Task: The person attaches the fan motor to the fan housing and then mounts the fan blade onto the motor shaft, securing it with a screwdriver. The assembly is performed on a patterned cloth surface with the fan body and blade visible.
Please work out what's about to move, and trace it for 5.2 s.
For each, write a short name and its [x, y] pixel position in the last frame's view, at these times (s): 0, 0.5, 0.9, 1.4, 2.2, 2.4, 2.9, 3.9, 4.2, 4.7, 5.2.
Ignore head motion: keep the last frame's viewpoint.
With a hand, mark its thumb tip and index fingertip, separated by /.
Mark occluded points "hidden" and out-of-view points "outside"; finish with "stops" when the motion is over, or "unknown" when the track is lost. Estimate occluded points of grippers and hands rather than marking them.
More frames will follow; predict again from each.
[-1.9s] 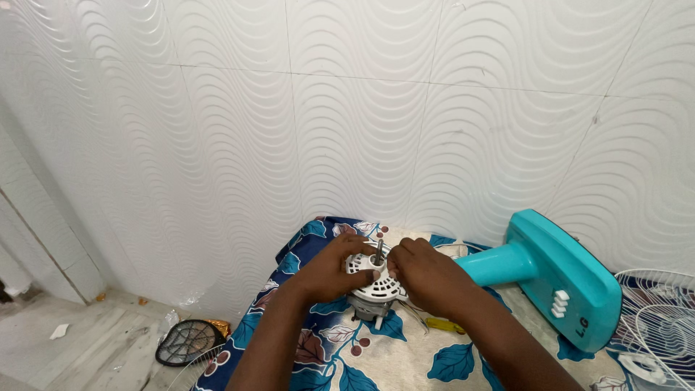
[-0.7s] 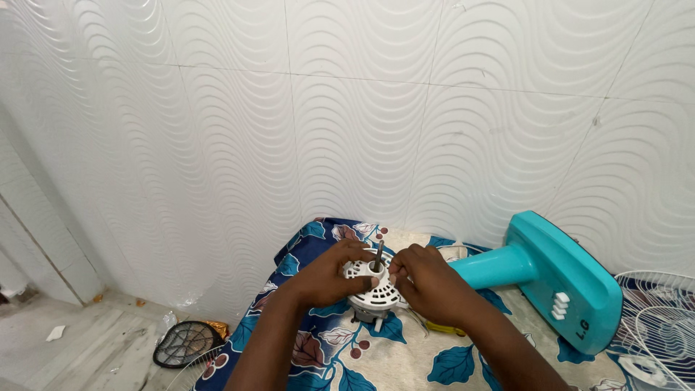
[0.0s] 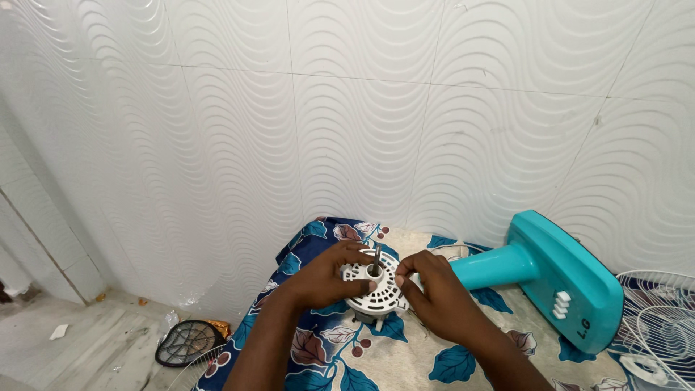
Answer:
left hand: [374, 290]/[375, 263] [369, 291]/[373, 264] [366, 290]/[371, 262] [364, 291]/[370, 264] [364, 294]/[371, 264] [363, 295]/[371, 266] [360, 294]/[367, 265] [364, 295]/[373, 269] [367, 296]/[374, 269] [371, 289]/[378, 264] [373, 287]/[378, 263]

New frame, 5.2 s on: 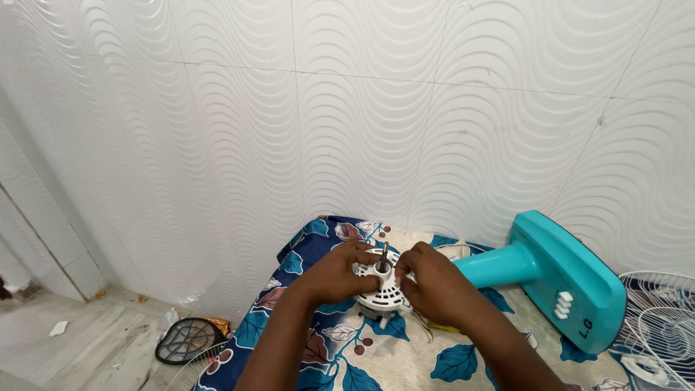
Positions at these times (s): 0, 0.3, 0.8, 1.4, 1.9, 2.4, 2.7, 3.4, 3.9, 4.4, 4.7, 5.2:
yellow-handled screwdriver: [441, 327] [441, 327] [441, 327] [441, 327] [441, 327] [441, 327] [441, 327] [441, 327] [441, 327] [444, 325] [490, 278] [448, 240]
right hand: [400, 284]/[400, 277] [400, 284]/[404, 281] [400, 281]/[402, 274] [395, 281]/[399, 273] [405, 285]/[407, 280] [395, 281]/[410, 280] [400, 283]/[402, 278] [401, 280]/[400, 273] [401, 268]/[406, 262] [447, 336]/[444, 324] [481, 282]/[484, 275] [428, 246]/[426, 233]

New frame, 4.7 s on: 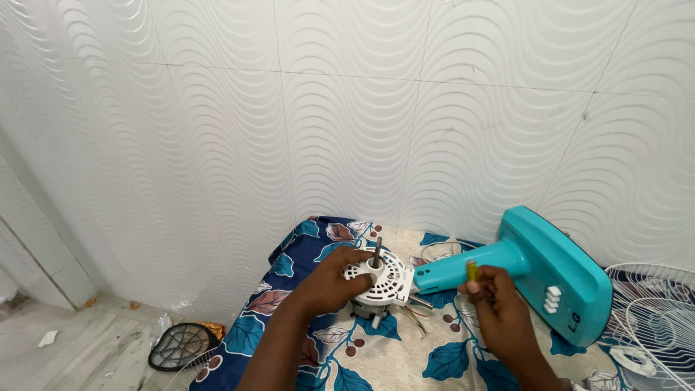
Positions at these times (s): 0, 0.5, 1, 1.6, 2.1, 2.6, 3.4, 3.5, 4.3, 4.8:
yellow-handled screwdriver: [472, 276] [428, 241] [419, 241] [405, 234] [400, 238] stops
right hand: [470, 278]/[473, 271] [416, 245]/[414, 232] [404, 249]/[405, 238] [388, 253]/[398, 207] [395, 241]/[395, 208] [392, 237]/[393, 212] [392, 242]/[390, 210] [396, 238]/[391, 207] [384, 247]/[386, 203] [396, 235]/[395, 201]

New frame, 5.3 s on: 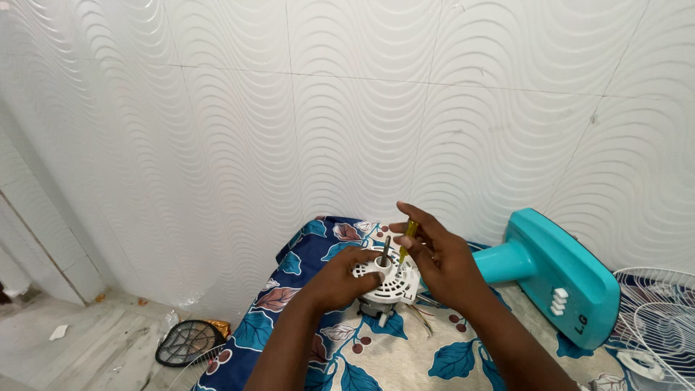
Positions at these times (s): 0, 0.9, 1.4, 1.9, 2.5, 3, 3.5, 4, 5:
yellow-handled screwdriver: [408, 237] [406, 236] [406, 237] [410, 236] [407, 236] [410, 236] [407, 233] [403, 235] [433, 284]
right hand: [402, 241]/[401, 206] [398, 239]/[398, 209] [392, 247]/[404, 216] [392, 245]/[409, 225] [393, 252]/[402, 200] [388, 247]/[411, 218] [394, 250]/[404, 203] [384, 243]/[405, 219] [413, 289]/[416, 280]

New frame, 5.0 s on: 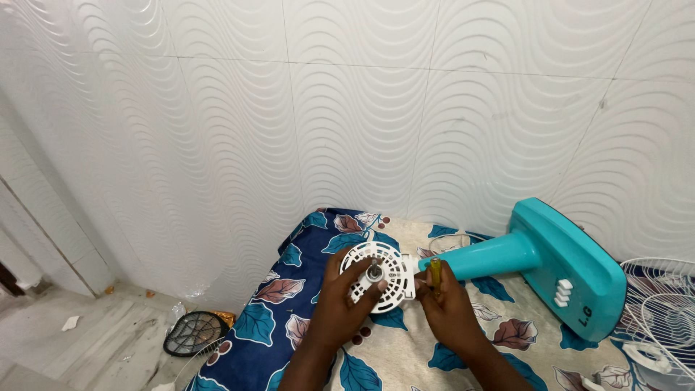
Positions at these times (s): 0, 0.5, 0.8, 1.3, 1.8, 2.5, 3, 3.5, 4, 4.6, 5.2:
yellow-handled screwdriver: [437, 277] [438, 276] [443, 283] [444, 284] [443, 282] [445, 282] stops
left hand: [385, 283]/[378, 262] [370, 295]/[361, 255] [370, 296]/[354, 253] [376, 305]/[361, 260] [376, 304]/[362, 260] [316, 308]/[317, 297] [320, 309]/[314, 310] [338, 293]/[337, 286] [369, 293]/[359, 278] [369, 289]/[348, 282] [366, 289]/[349, 284]

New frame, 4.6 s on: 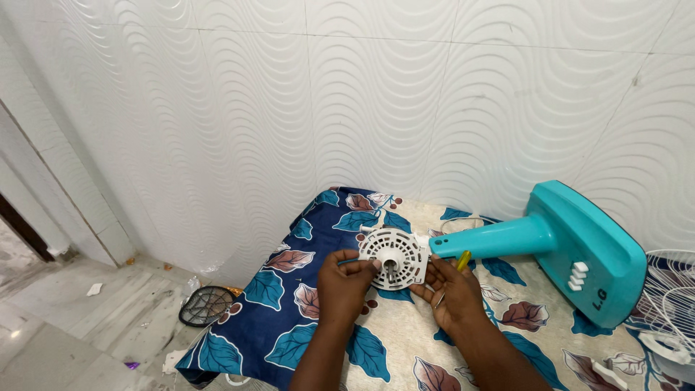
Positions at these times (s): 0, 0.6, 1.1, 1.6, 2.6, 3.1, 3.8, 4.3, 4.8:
fan motor with white vented cover: [392, 258] [391, 258] [391, 258] [387, 258] [377, 250] stops
yellow-handled screwdriver: [462, 264] [462, 263] [462, 262] [455, 259] [413, 283] [407, 285] [400, 285] stops
left hand: [379, 263]/[357, 257] [375, 264]/[359, 259] [385, 270]/[371, 246] [385, 280]/[374, 229] [377, 268]/[357, 231] stops
right hand: [435, 256]/[434, 256] [436, 257]/[434, 256] [435, 254]/[434, 254] [432, 255]/[433, 254] [395, 286]/[400, 279] [396, 290]/[402, 275] [389, 288]/[394, 271] [380, 288]/[394, 282] [389, 291]/[399, 277]

